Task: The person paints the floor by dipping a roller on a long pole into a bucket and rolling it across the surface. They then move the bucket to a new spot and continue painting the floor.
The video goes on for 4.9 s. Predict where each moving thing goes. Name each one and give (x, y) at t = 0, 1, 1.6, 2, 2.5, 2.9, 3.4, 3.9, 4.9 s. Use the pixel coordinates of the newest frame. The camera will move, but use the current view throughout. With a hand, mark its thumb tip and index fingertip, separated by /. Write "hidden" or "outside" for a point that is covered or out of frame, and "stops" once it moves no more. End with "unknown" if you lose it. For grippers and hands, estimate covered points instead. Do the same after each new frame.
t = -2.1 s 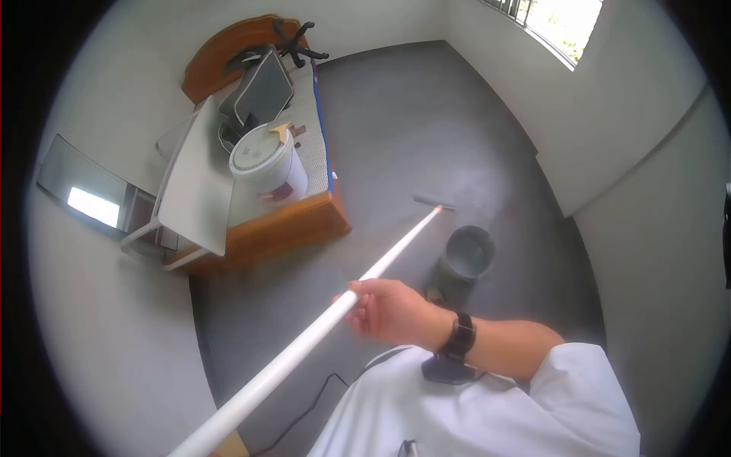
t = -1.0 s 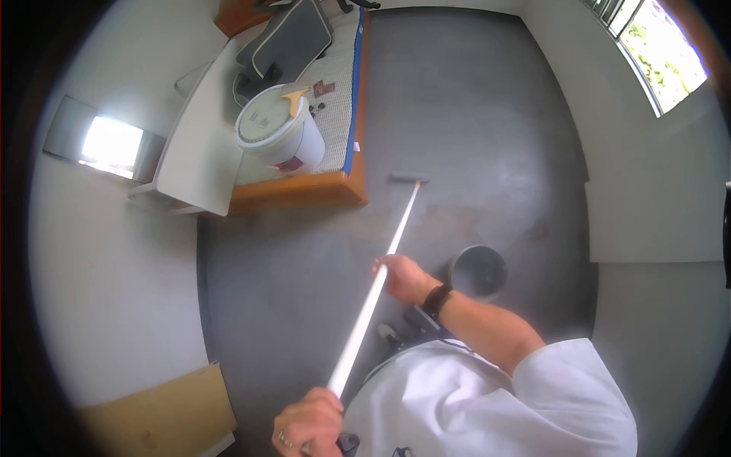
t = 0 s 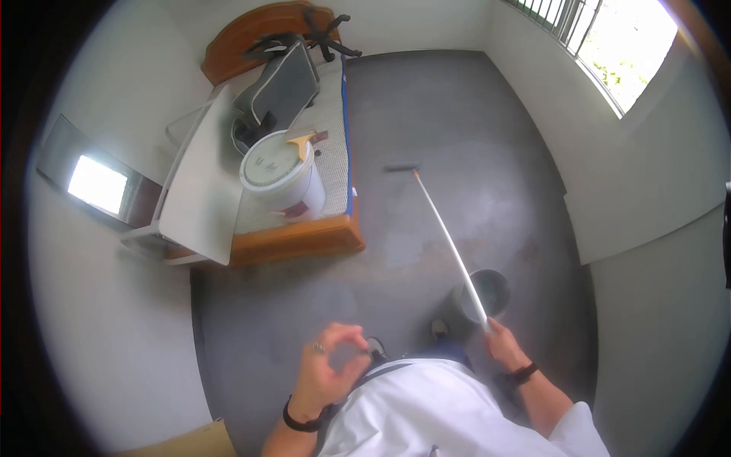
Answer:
paint roller on long white pole: (451, 246) (412, 130) (429, 189) (431, 197) (408, 122) (418, 172) (437, 193) (391, 121) (404, 237)
left hand: (368, 355)/(357, 335) (284, 237)/(279, 205) (311, 270)/(304, 263) (317, 289)/(311, 283) (301, 309)/(294, 307) (308, 298)/(303, 296) (309, 288)/(304, 287) (303, 318)/(299, 319) (295, 308)/(292, 305)
right hand: (488, 337)/(489, 322) (443, 168)/(442, 166) (475, 276)/(474, 261) (483, 283)/(483, 267) (440, 156)/(440, 157) (466, 241)/(466, 228) (505, 277)/(502, 261) (415, 155)/(418, 158) (442, 345)/(448, 327)

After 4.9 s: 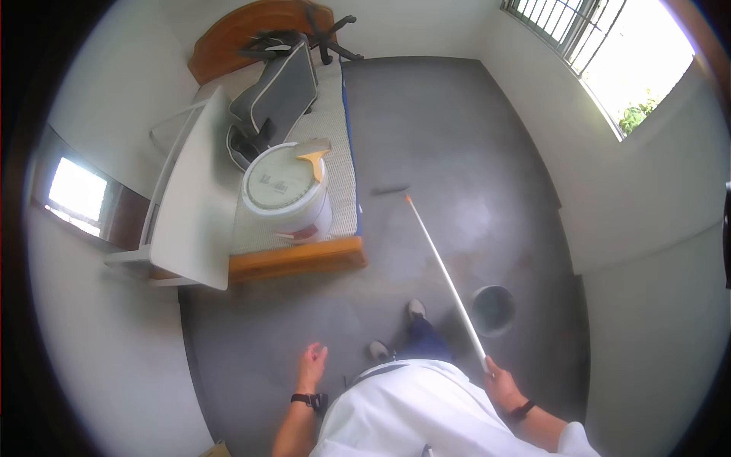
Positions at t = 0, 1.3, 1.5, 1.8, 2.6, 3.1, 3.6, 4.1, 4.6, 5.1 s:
paint roller on long white pole: (443, 272) (443, 296) (447, 282) (469, 268) (458, 272) (491, 272) (484, 282) (488, 290) (442, 171) (445, 182)
left hand: (326, 350)/(319, 345) (322, 348)/(316, 344) (329, 356)/(322, 351) (319, 368)/(313, 365) (329, 367)/(326, 365) (384, 327)/(380, 317) (396, 357)/(387, 347) (403, 334)/(394, 325) (345, 299)/(339, 296) (349, 303)/(340, 300)
right hand: (488, 375)/(490, 357) (481, 403)/(483, 394) (478, 380)/(476, 382) (492, 339)/(492, 340) (486, 358)/(479, 347) (509, 308)/(504, 308) (509, 367)/(512, 352) (522, 383)/(520, 370) (475, 232)/(473, 235) (484, 247)/(481, 249)

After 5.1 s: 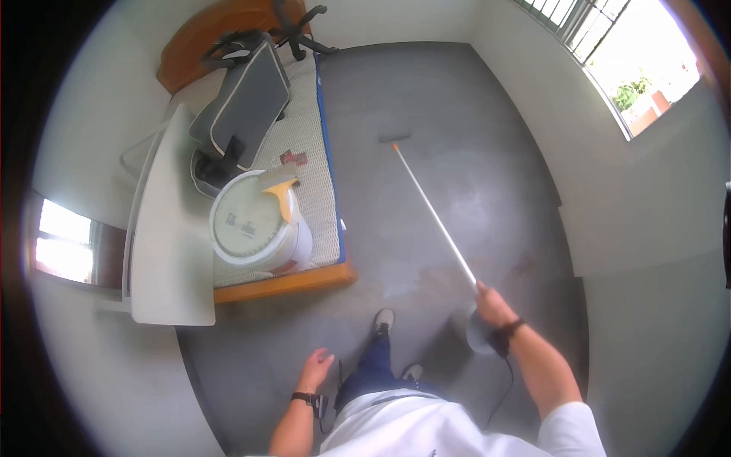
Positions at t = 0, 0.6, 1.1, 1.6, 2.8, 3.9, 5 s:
paint roller on long white pole: (434, 214) (453, 280) (417, 176) (450, 289) (454, 344) (475, 443) (463, 375)
left hand: (333, 357)/(324, 350) (362, 373)/(353, 363) (317, 348)/(309, 342) (346, 350)/(338, 342) (462, 395)/(452, 373) outside outside
right hand: (479, 292)/(475, 292) (496, 372)/(493, 360) (457, 228)/(457, 244) (494, 399)/(496, 383) (490, 415)/(476, 410) (456, 430)/(455, 434) (452, 380)/(451, 374)

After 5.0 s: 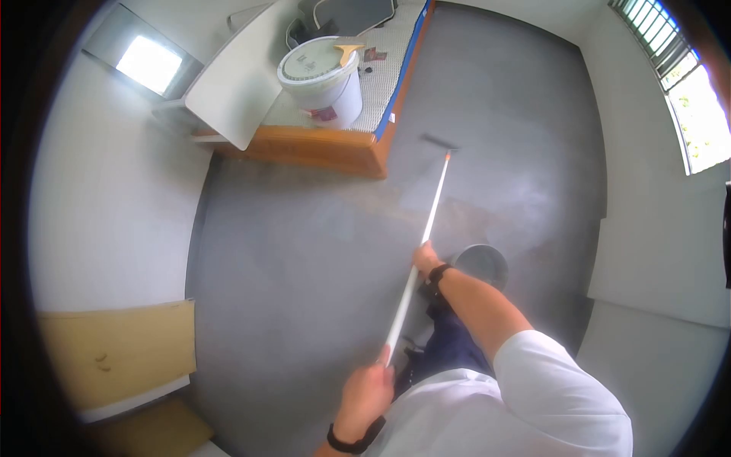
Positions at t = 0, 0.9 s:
paint roller on long white pole: (421, 249) (401, 269)
left hand: (386, 376)/(383, 353) (338, 442)/(339, 419)
right hand: (413, 276)/(416, 272) (386, 289)/(396, 288)

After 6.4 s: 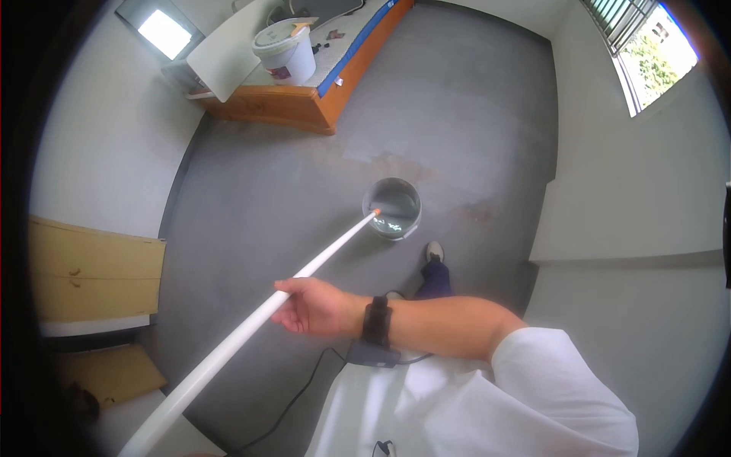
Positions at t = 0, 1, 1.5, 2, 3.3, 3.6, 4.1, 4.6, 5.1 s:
paint roller on long white pole: (292, 284) (347, 161) (377, 108) (457, 54) (439, 59) (431, 53) (448, 20) (469, 11) (484, 7)

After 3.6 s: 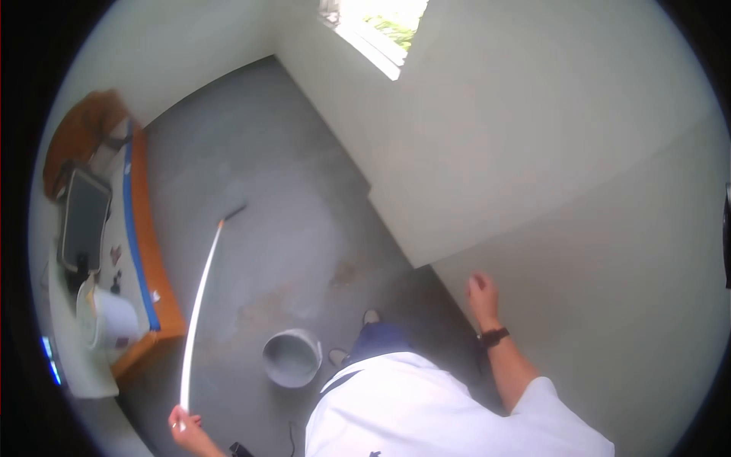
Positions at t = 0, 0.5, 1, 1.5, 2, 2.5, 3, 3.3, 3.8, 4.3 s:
paint roller on long white pole: (198, 306) (172, 276) (173, 226) (178, 233) (178, 166) (176, 194) (188, 152) (198, 157) (222, 296) (208, 214)
left hand: (178, 408)/(177, 405) (118, 348)/(134, 358) (123, 260)/(136, 275) (123, 267)/(137, 289) (141, 167)/(146, 184) (126, 221)/(135, 243) (162, 150)/(167, 166) (175, 160)/(178, 177) (183, 357)/(196, 381) (166, 229)/(168, 252)
right hand: (474, 279)/(474, 273) (631, 117)/(664, 130) (649, 186)/(676, 207) (645, 213)/(668, 236) (653, 188)/(677, 208) (650, 184)/(674, 208) (652, 187)/(674, 210) (653, 188)/(675, 209) (648, 185)/(670, 204) (648, 179)/(675, 197)

